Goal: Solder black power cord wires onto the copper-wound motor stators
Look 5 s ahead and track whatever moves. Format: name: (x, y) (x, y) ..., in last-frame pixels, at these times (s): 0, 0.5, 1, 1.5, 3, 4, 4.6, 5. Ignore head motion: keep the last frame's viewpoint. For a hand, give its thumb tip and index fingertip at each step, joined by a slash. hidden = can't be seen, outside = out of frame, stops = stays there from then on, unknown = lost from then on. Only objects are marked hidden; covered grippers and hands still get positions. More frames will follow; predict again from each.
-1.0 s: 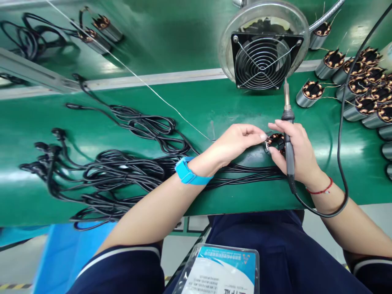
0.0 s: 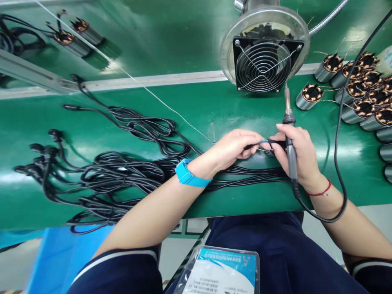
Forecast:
soldering iron: (290, 143) (317, 122) (330, 114) (309, 124) (288, 147) (326, 129) (338, 135) (369, 147)
copper-wound motor stator: (275, 146) (260, 127) (215, 83) stops
copper-wound motor stator: (309, 96) (309, 96) (303, 111) (294, 128) (272, 147) (282, 141) stops
black power cord: hidden hidden hidden hidden hidden (174, 134) (177, 138) (176, 143)
left hand: (223, 137)/(223, 147) (197, 109)/(201, 115) (155, 111)/(161, 112) (210, 116)/(212, 131) (215, 139)/(215, 144) (230, 165)/(229, 165) (196, 172)/(198, 172) (241, 162)/(242, 165)
right hand: (229, 144)/(228, 125) (248, 129)/(248, 108) (258, 119)/(256, 109) (234, 137)/(245, 115) (227, 160)/(228, 138) (265, 141)/(286, 115) (274, 139)/(293, 116) (290, 131)/(293, 115)

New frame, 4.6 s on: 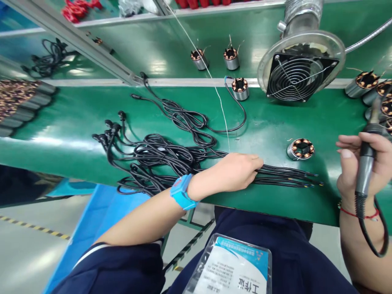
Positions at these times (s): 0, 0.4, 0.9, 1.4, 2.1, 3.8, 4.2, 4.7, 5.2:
soldering iron: (367, 155) outside outside outside outside (321, 163) (313, 155) (314, 145) (313, 145)
black power cord: (199, 137) (200, 140) (207, 145) (210, 146) (213, 142) (190, 139) stops
left hand: (211, 171)/(212, 172) (257, 168)/(257, 172) (243, 159)/(240, 164) (253, 153)/(247, 149) (278, 163)/(267, 169) (236, 139)/(237, 144) (237, 139)/(238, 144) (238, 140)/(239, 143) (239, 135)/(237, 139)
right hand: (295, 151)/(318, 131) (313, 145)/(318, 130) (295, 156)/(317, 135) (285, 160)/(310, 137) (277, 166)/(318, 143) (278, 167)/(281, 159) (267, 158)/(286, 130) (253, 147)/(260, 121) (248, 145)/(257, 124)

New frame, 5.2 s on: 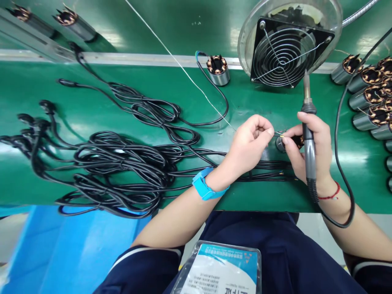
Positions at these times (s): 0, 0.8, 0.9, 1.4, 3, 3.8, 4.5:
soldering iron: (309, 137) (312, 141) (310, 142) (317, 146) (316, 156) (302, 145) (310, 154)
left hand: (229, 128)/(227, 132) (225, 136)/(228, 141) (222, 137)/(225, 141) (220, 138)/(224, 142) (221, 139)/(224, 144) (223, 141)/(226, 145) (240, 144)/(238, 148)
right hand: (239, 138)/(250, 114) (240, 141)/(253, 113) (240, 142)/(252, 114) (250, 139)/(260, 113) (259, 153)/(274, 120) (242, 145)/(254, 120) (244, 148)/(258, 121)

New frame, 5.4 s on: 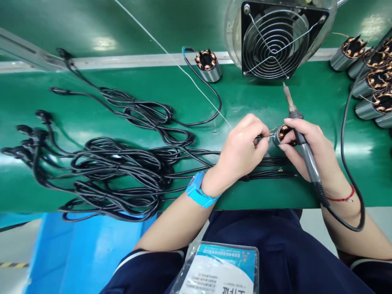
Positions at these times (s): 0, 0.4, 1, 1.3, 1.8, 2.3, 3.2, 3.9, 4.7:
soldering iron: (303, 145) (308, 141) (321, 183) (319, 183) (321, 180) (312, 165) (299, 145) (308, 142) (330, 135)
copper-wound motor stator: (208, 65) (208, 65) (208, 65) (208, 65) (208, 65) (208, 65) (208, 65) (208, 65) (236, 50)
copper-wound motor stator: (285, 136) (286, 137) (282, 137) (282, 137) (282, 137) (283, 139) (285, 143) (288, 148) outside
black power cord: (170, 135) (169, 135) (166, 137) (166, 138) (166, 138) (168, 137) (171, 136) (174, 137) (192, 124)
left hand: (218, 135)/(224, 140) (221, 136)/(227, 140) (222, 139)/(226, 147) (223, 140)/(227, 148) (223, 139)/(227, 146) (223, 137)/(227, 145) (229, 134)/(226, 138) (236, 129)/(229, 141) (177, 81)/(170, 65)
right hand: (239, 143)/(240, 117) (239, 143)/(247, 112) (264, 178)/(265, 168) (264, 179)/(266, 170) (265, 177)/(272, 166) unknown

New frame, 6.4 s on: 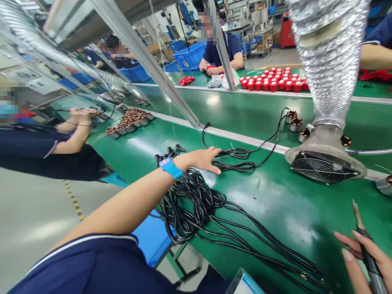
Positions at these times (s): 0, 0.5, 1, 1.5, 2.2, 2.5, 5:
soldering iron: (367, 253) (370, 265) (373, 278) (377, 293) outside outside outside
copper-wound motor stator: (306, 134) (306, 134) (306, 134) (306, 134) (282, 134) hidden (388, 276)
copper-wound motor stator: hidden hidden hidden (324, 139) (324, 139) (315, 138) outside
black power cord: (236, 153) (233, 84) (187, 128) stops
black power cord: (239, 167) (238, 95) (187, 133) stops
left hand: (179, 166)/(180, 148) (178, 81)/(181, 69) (210, 173)/(212, 167) (268, 231)/(252, 230) (234, 131)/(233, 124) (242, 138)/(243, 129) (175, 163)/(182, 150)

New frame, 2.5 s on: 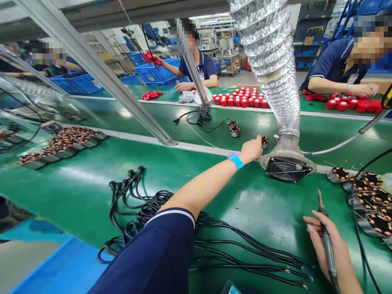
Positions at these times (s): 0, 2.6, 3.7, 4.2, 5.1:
soldering iron: (326, 241) (342, 264) (318, 262) (311, 254) (310, 253)
copper-wound motor stator: hidden (325, 236) (297, 246) (295, 246) (295, 243)
copper-wound motor stator: (264, 142) (319, 226) stops
left hand: (216, 147)/(215, 139) (153, 180)/(159, 166) (230, 220)/(227, 222) (238, 211)/(234, 220) (242, 211)/(240, 216)
right hand: (266, 225)/(267, 211) (288, 244)/(284, 225) (251, 235)/(249, 219) (245, 234)/(248, 214) (248, 233)/(248, 210)

